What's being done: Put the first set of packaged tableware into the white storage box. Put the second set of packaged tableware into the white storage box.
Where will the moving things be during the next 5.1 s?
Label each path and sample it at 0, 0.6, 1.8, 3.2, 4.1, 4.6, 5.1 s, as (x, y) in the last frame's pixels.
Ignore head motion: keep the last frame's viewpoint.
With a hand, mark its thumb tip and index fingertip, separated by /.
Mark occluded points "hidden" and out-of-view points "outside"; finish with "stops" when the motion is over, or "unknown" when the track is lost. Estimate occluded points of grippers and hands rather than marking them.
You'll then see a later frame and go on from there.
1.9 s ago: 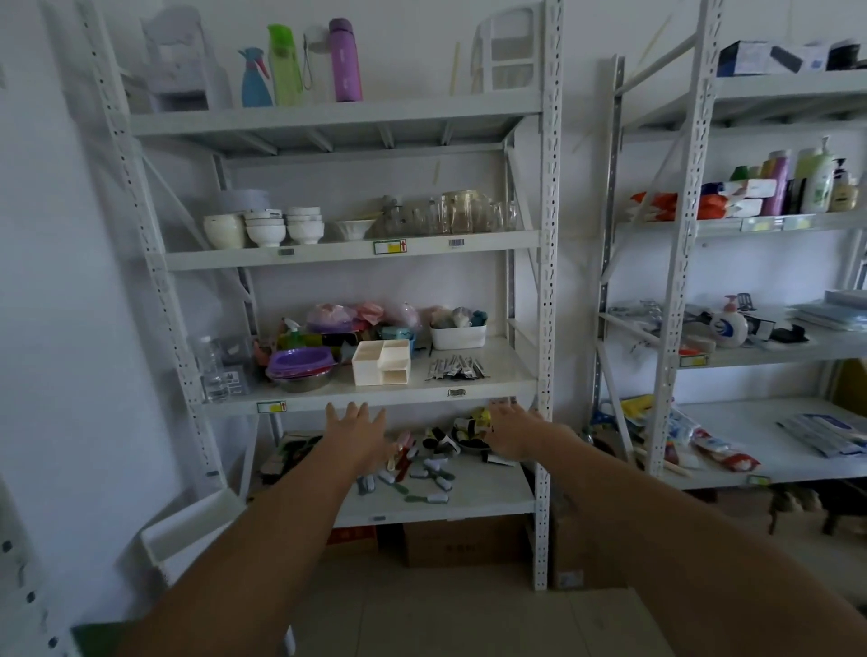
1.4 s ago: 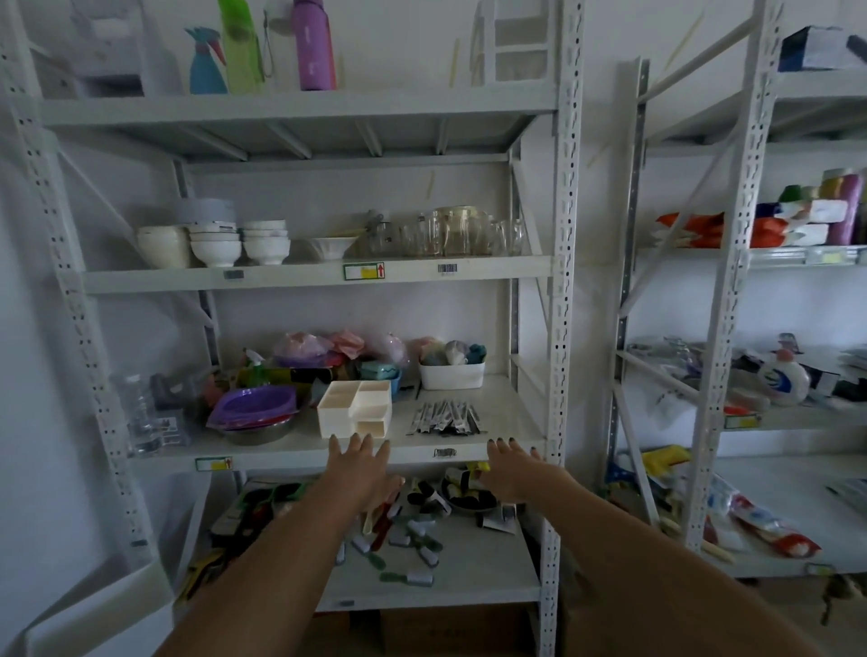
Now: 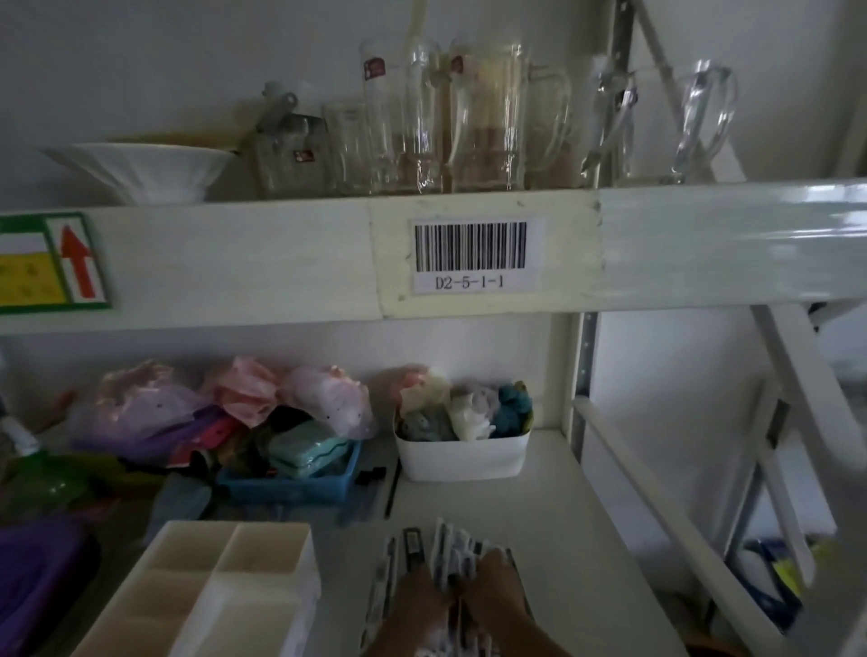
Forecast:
bundle of packaged tableware: hidden hidden hidden hidden (466, 548) (291, 485) (174, 467)

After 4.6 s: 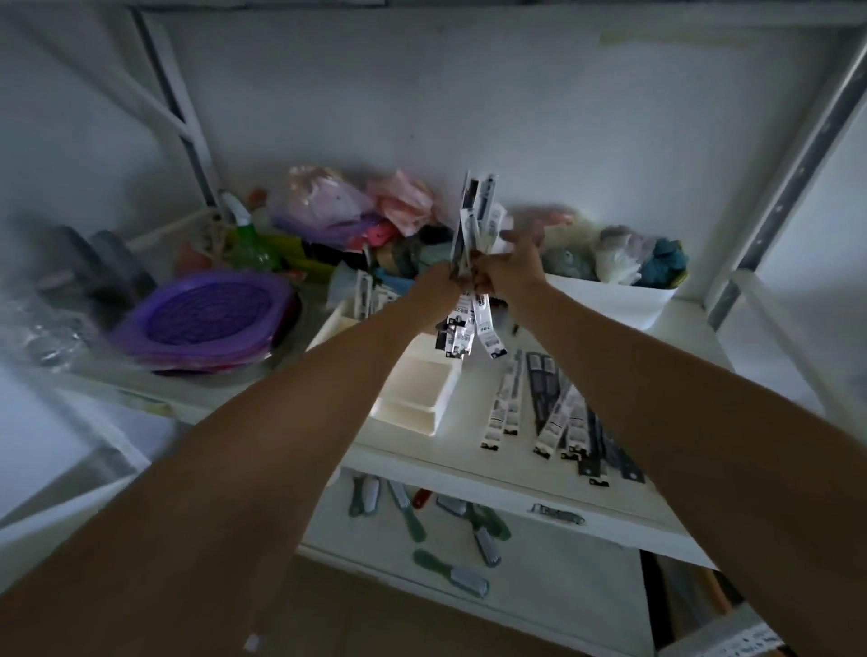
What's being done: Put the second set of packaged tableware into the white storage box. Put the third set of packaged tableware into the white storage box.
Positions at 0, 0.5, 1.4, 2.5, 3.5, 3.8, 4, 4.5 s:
bundle of packaged tableware: (471, 264) (369, 240) (360, 305) (394, 290) (394, 290) hidden hidden hidden
bundle of packaged tableware: hidden hidden hidden (622, 425) (581, 299) (408, 268) (363, 267) (364, 269)
left hand: (466, 276)/(473, 283) (368, 252)/(369, 248) (377, 282)/(392, 253) (632, 421)/(602, 377) (567, 303)/(546, 300) (402, 279)/(378, 275) (358, 265)/(336, 261) (362, 280)/(357, 284)
right hand: (471, 259)/(490, 243) (370, 246)/(375, 240) (360, 271)/(376, 237) (640, 403)/(640, 409) (569, 295)/(558, 293) (414, 255)/(406, 253) (372, 244)/(364, 243) (366, 283)/(382, 254)

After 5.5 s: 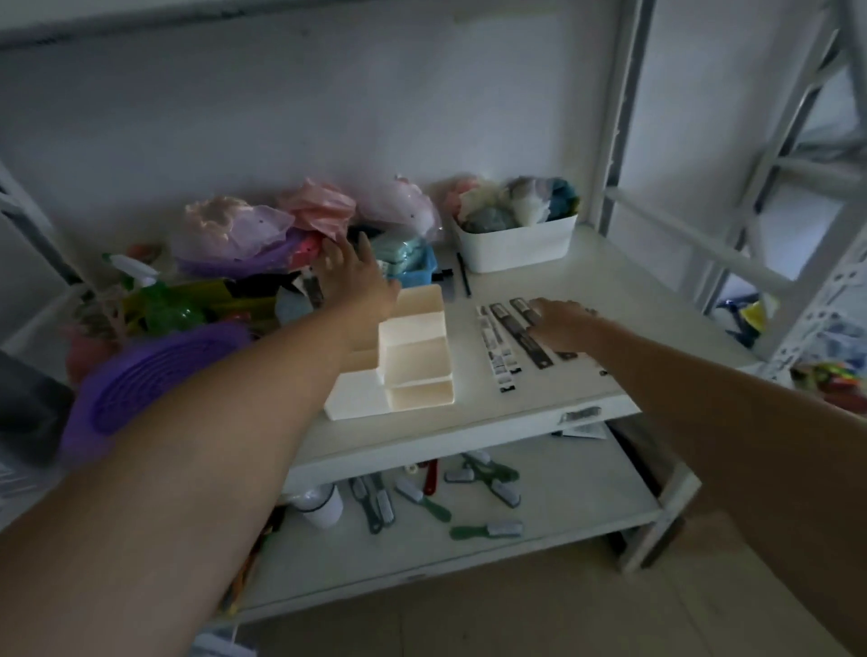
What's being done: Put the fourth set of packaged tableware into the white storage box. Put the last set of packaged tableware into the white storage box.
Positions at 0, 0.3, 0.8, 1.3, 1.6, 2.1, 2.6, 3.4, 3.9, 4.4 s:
bundle of packaged tableware: (511, 339) (511, 339) (519, 330) (601, 326) (602, 291) (472, 276) (330, 254) (330, 294) hidden hidden
bundle of packaged tableware: (604, 357) (604, 357) (604, 357) (604, 357) (604, 357) (604, 357) (604, 357) (604, 357) (604, 357) (633, 337)
left hand: (392, 279)/(356, 231) (530, 348)/(506, 329) (535, 346)/(492, 331) (614, 327)/(567, 312) (617, 313)/(607, 319) (486, 310)/(468, 302) (329, 273)/(327, 280) (316, 299)/(314, 301) (366, 260)/(365, 245) (591, 320)/(557, 306)
right hand: (528, 324)/(534, 304) (598, 351)/(587, 325) (603, 322)/(608, 328) (605, 321)/(596, 330) (602, 287)/(594, 296) (484, 282)/(465, 279) (335, 251)/(329, 252) (334, 276)/(317, 245) (381, 292)/(370, 257) (670, 320)/(657, 314)

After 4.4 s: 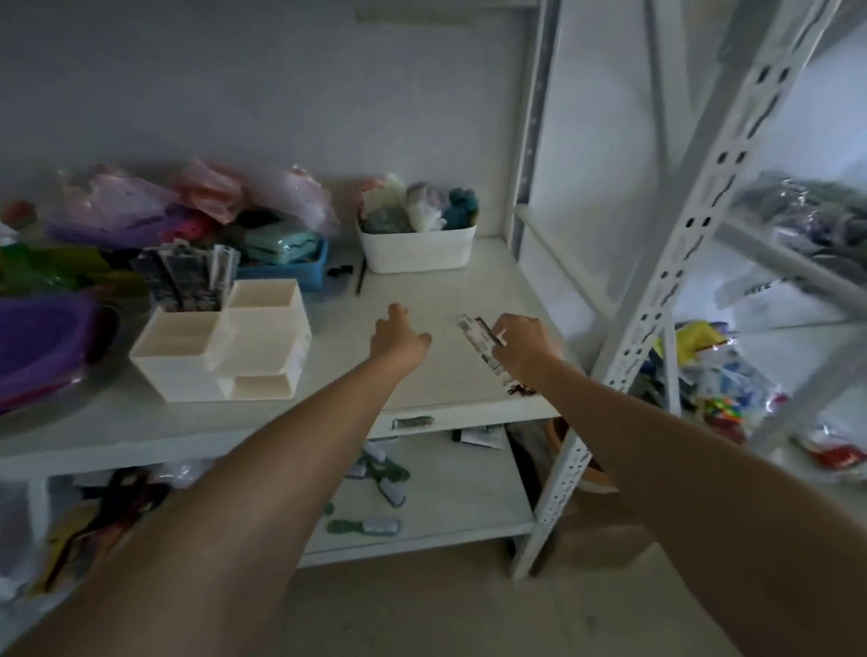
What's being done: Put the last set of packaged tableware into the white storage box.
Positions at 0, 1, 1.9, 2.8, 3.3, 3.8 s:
bundle of packaged tableware: (493, 354) (487, 368) (180, 289) (163, 247) (187, 282) (204, 285)
left hand: (425, 332)/(404, 315) (506, 364)/(496, 358) (177, 291)/(158, 289) (143, 246)/(149, 251) (163, 294)/(175, 299) (184, 249)/(192, 231)
right hand: (496, 341)/(492, 334) (491, 358)/(491, 359) (175, 281)/(167, 275) (136, 192)/(106, 153) (184, 268)/(173, 243) (215, 251)/(225, 223)

